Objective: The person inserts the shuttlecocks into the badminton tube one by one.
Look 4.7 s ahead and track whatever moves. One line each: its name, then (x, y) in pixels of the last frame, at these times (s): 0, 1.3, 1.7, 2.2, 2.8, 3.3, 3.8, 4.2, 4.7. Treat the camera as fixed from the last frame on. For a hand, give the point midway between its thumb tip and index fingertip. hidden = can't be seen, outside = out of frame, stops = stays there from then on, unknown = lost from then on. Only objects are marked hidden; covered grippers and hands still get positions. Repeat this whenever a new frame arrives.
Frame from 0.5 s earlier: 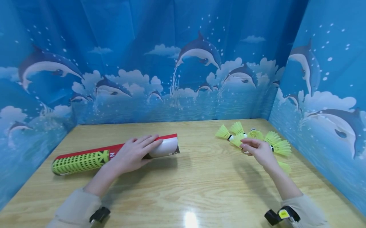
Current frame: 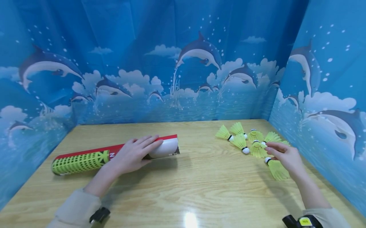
yellow shuttlecock: (276, 168) (279, 168) (279, 167) (274, 167) (253, 158) (235, 155) (222, 153) (213, 149) (198, 149)
right hand: (265, 145) (284, 163) (286, 162) (282, 162) (261, 154) (242, 148) (229, 146) (219, 142) (204, 142)

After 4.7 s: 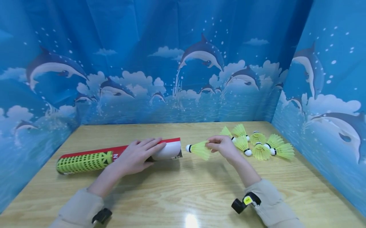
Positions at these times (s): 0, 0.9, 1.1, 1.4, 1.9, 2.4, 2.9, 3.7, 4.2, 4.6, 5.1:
yellow shuttlecock: (200, 149) (188, 148) (187, 149) (186, 148) (185, 148) (185, 147) (184, 147) (184, 147) (184, 146) hidden hidden
right hand: (206, 143) (191, 144) (189, 144) (190, 145) (190, 145) (188, 145) (185, 145) (183, 145) (183, 146) (184, 144) (204, 142)

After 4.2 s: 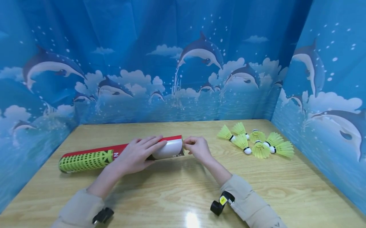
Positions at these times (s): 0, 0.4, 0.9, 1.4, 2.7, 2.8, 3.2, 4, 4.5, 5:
yellow shuttlecock: (261, 149) (261, 149) (261, 149) (261, 149) (261, 149) (261, 149) (261, 150) (262, 150) (252, 144) (235, 142)
right hand: (182, 145) (184, 143) (203, 141) (227, 139) (269, 146) (270, 147) (269, 148) (271, 148) (262, 141) (245, 139)

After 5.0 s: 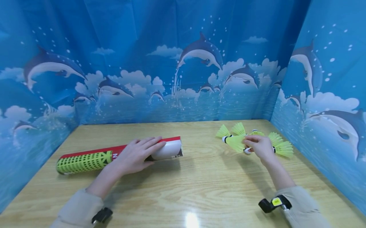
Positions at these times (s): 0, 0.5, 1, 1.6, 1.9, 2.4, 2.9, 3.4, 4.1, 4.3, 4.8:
yellow shuttlecock: (234, 142) (215, 143) (196, 147) (188, 147) (187, 147) (185, 146) (184, 146) (185, 148) hidden hidden hidden
right hand: (244, 139) (224, 140) (204, 143) (192, 144) (189, 144) (187, 144) (184, 145) (183, 146) (184, 145) (187, 143) (206, 137)

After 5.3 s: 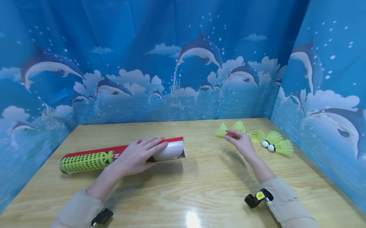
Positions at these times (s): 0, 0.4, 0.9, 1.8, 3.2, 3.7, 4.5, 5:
yellow shuttlecock: (242, 142) (242, 142) (242, 142) (243, 144) (234, 142) (221, 140) (196, 141) (189, 142)
right hand: (226, 133) (241, 132) (244, 132) (245, 137) (241, 140) (230, 138) (205, 142) (194, 147)

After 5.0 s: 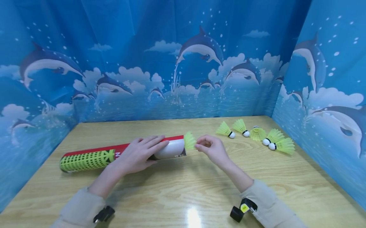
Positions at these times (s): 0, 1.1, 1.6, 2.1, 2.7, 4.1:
right hand: (195, 145) (187, 147) (184, 149) (184, 150) (190, 142) (226, 121)

